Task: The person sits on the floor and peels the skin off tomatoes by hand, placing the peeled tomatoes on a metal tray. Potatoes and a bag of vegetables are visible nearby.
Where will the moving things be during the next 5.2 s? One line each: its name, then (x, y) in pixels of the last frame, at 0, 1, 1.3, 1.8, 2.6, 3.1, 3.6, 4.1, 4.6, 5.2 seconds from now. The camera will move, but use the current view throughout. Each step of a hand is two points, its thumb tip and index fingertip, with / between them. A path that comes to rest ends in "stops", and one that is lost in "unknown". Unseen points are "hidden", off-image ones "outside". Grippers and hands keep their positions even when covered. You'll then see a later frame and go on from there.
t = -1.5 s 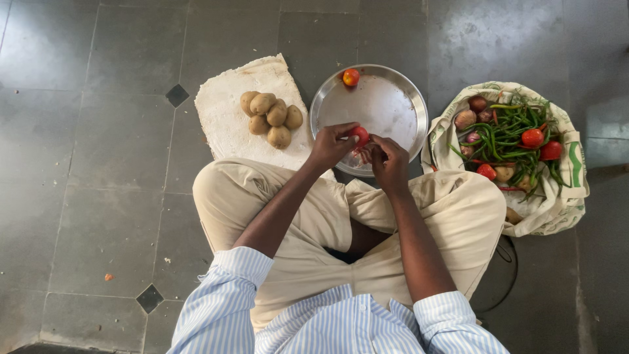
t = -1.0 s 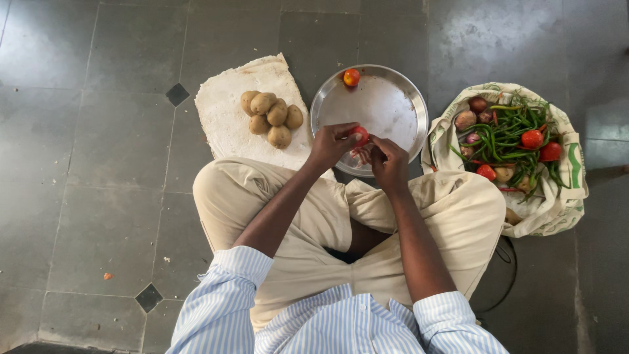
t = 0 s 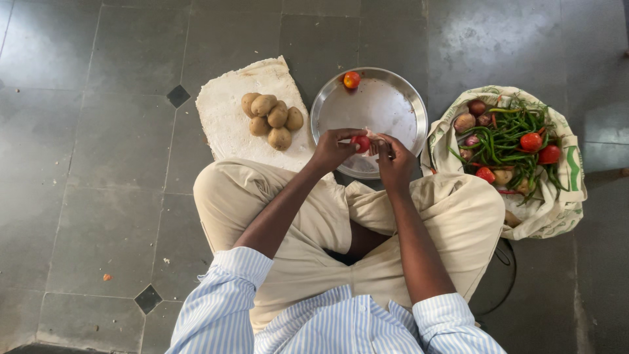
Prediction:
right hand: (382, 141)/(380, 133) (370, 143)/(373, 127) (373, 143)/(374, 131) (375, 141)/(375, 134) (366, 146)/(372, 128) (361, 152)/(371, 127) (362, 148)/(371, 130) (361, 150)/(372, 131) (359, 150)/(369, 135) (356, 154)/(366, 137)

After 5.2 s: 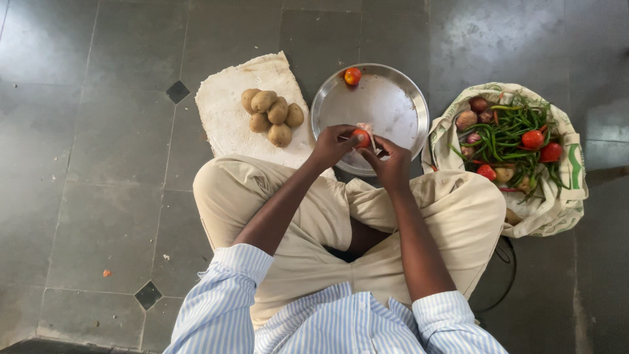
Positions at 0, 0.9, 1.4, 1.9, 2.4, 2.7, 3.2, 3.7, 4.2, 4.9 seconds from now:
right hand: (359, 151)/(369, 134) (359, 154)/(361, 135) (362, 149)/(370, 135) (362, 149)/(369, 133) (360, 150)/(368, 135) (368, 143)/(370, 133) (362, 147)/(371, 128) (373, 140)/(377, 129) stops

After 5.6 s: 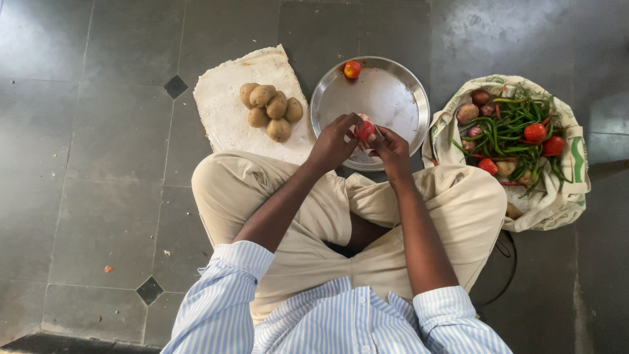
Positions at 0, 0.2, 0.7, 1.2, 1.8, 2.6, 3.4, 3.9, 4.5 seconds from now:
left hand: (358, 139)/(361, 121) (359, 141)/(366, 119) (364, 140)/(365, 121) (362, 141)/(367, 119) (366, 142)/(362, 122) (357, 146)/(362, 130) (356, 135)/(354, 132) stops
right hand: (372, 135)/(369, 127) (375, 134)/(369, 127) (381, 133)/(369, 133) (379, 134)/(370, 129) (366, 139)/(373, 131) (365, 141)/(365, 136) stops

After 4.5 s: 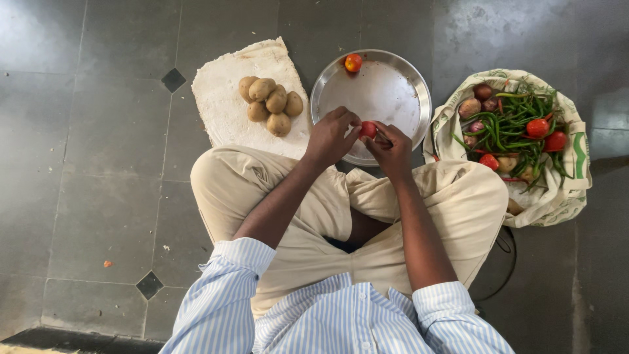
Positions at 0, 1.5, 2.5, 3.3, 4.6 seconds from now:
red tomato: (367, 130) (365, 131) (361, 123) (365, 126) (353, 127)
small peeling knife: (381, 136) (380, 138) (387, 127) (377, 124) (366, 126)
left hand: (359, 130)/(356, 125) (359, 139)/(353, 126) (357, 125)/(360, 110) (366, 138)/(364, 118) (358, 137)/(348, 130)
right hand: (362, 139)/(370, 121) (363, 141)/(369, 121) (378, 127)/(385, 110) (368, 136)/(376, 110) (374, 133)/(370, 116)

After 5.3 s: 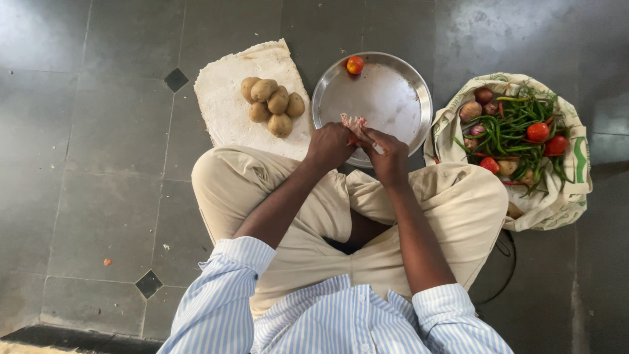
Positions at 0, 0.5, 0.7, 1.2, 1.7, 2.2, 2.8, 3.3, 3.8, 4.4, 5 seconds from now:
left hand: (356, 146)/(348, 142) (356, 146)/(346, 139) (357, 146)/(346, 139) (356, 145)/(346, 138) (356, 147)/(348, 137) (360, 144)/(352, 128) (359, 146)/(351, 135) stops
right hand: (358, 143)/(364, 126) (357, 145)/(362, 125) (361, 143)/(366, 129) (355, 144)/(359, 128) (359, 144)/(363, 130) (362, 140)/(364, 127) (359, 142)/(365, 131) (359, 146)/(365, 133) (360, 145)/(360, 130) (360, 146)/(363, 140) (358, 146)/(361, 144)

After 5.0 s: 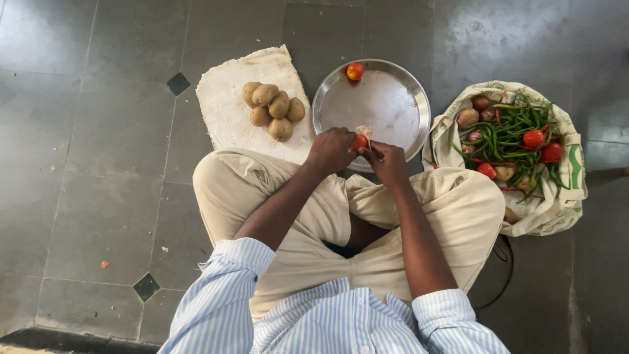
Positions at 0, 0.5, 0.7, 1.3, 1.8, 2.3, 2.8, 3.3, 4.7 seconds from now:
red tomato: (359, 143) (362, 143) (360, 142) (359, 144) (361, 144) (363, 128) (358, 126) (354, 130) (358, 144)
small peeling knife: (370, 144) (371, 142) (370, 145) (371, 146) (369, 142) (398, 128) (390, 134) (387, 135) (384, 136)
left hand: (358, 153)/(352, 142) (363, 151)/(353, 147) (360, 153)/(351, 144) (359, 153)/(353, 144) (359, 151)/(351, 146) (366, 141)/(365, 118) (351, 124)/(361, 122) (359, 129)/(364, 133) (365, 130)/(368, 133)
right hand: (360, 150)/(363, 148) (361, 145)/(356, 145) (361, 149)/(363, 149) (361, 151)/(367, 152) (357, 148)/(358, 152) (395, 130)/(390, 122) (387, 132)/(384, 120) (386, 132)/(382, 122) (383, 135)/(380, 125)

